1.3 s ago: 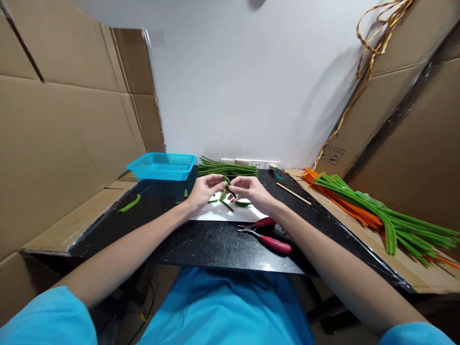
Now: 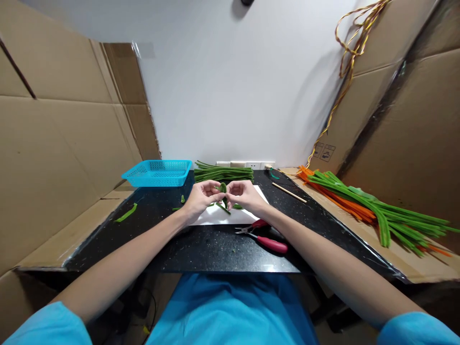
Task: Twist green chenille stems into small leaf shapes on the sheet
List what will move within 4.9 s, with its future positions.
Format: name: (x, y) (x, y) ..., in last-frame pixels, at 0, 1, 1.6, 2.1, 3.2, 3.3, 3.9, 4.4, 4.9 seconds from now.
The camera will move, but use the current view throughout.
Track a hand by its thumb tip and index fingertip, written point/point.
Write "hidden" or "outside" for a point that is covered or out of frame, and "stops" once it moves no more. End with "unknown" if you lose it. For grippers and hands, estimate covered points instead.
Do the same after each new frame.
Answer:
green chenille stem leaf: (224, 193) (223, 187) (224, 189) (223, 192) (228, 184) (226, 185) stops
left hand: (229, 198)/(221, 188) (226, 190)/(222, 184) (226, 193)/(223, 187) (228, 195)/(221, 190) (226, 185)/(224, 187) (226, 184)/(224, 188) (227, 187)/(223, 198) stops
right hand: (221, 197)/(227, 198) (224, 189)/(224, 189) (223, 191)/(227, 194) (220, 195)/(226, 199) (226, 187)/(226, 183) (226, 185)/(228, 186) (225, 186)/(226, 187) (224, 185)/(232, 192) (227, 179)/(229, 187)

